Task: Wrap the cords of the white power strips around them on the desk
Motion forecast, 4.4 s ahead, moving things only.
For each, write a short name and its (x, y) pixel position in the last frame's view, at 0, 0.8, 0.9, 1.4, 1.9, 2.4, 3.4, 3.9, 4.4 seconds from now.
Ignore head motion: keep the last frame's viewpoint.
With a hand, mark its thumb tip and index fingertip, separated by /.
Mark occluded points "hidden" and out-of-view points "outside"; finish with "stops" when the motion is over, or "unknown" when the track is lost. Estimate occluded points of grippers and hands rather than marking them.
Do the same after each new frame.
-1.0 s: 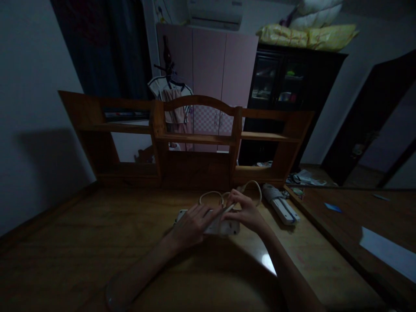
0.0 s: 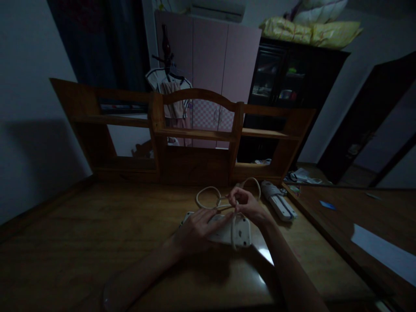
white power strip with cord: (218, 230) (220, 234) (220, 231) (187, 179) (176, 190) (185, 201) (202, 223) (201, 215) (195, 200)
left hand: (223, 245)/(230, 216) (220, 246)/(227, 218) (221, 245)/(224, 213) (194, 191)/(184, 169) (179, 198)/(182, 177) (188, 205)/(200, 191) (200, 221)/(211, 219) (200, 217)/(209, 203) (200, 208)/(197, 186)
right hand: (234, 212)/(232, 200) (226, 210)/(224, 203) (225, 208)/(224, 203) (205, 206)/(205, 211) (210, 203)/(215, 204) (201, 214)/(205, 219) (213, 192)/(218, 208) unknown

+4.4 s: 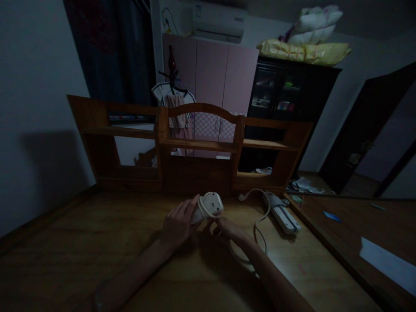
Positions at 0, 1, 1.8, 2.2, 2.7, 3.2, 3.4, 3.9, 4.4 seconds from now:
white power strip with cord: (198, 211) (183, 209) (205, 233) (205, 232) (195, 210) (180, 196) (179, 197) (182, 207) (191, 212)
left hand: (203, 220)/(201, 198) (181, 212)/(190, 197) (204, 234)/(214, 222) (204, 235)/(212, 218) (199, 218)/(197, 196) (183, 204)/(175, 187) (183, 205)/(175, 189) (182, 210)/(186, 194) (190, 214)/(200, 202)
right hand: (214, 214)/(210, 227) (201, 231)/(208, 230) (218, 213)/(229, 214) (221, 205)/(226, 211) (219, 217)/(214, 202) (214, 224)/(205, 215) (205, 230)/(203, 226) (204, 233)/(200, 230) (204, 229)/(208, 226)

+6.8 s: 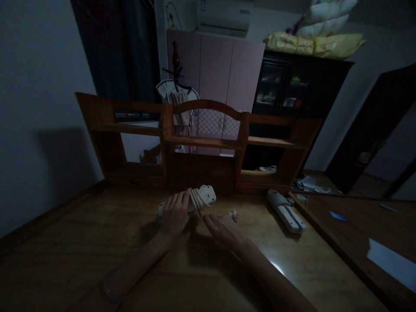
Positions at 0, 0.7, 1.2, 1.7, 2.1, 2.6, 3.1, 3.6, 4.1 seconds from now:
white power strip with cord: (188, 203) (203, 215) (210, 228) (209, 231) (210, 232) (221, 244) (216, 239) (216, 238) (217, 242)
left hand: (184, 206)/(192, 190) (204, 219)/(213, 206) (210, 237)/(212, 225) (209, 241)/(216, 217) (215, 240)/(216, 223) (221, 266)/(230, 236) (221, 254)/(223, 231) (215, 243)/(220, 227) (218, 258)/(220, 226)
right hand: (211, 226)/(206, 224) (205, 227)/(207, 228) (212, 220)/(214, 226) (207, 224)/(214, 233) (206, 226)/(212, 233) (208, 229)/(217, 235) (206, 226)/(213, 226) (212, 223)/(217, 226) (220, 227)/(218, 222)

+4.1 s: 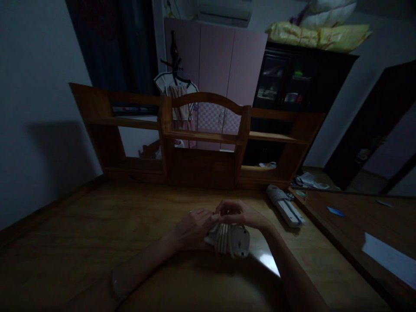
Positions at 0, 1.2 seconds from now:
white power strip with cord: (218, 236) (216, 221)
left hand: (219, 251)/(221, 220) (216, 240)/(214, 200)
right hand: (221, 220)/(218, 216) (224, 201)/(223, 209)

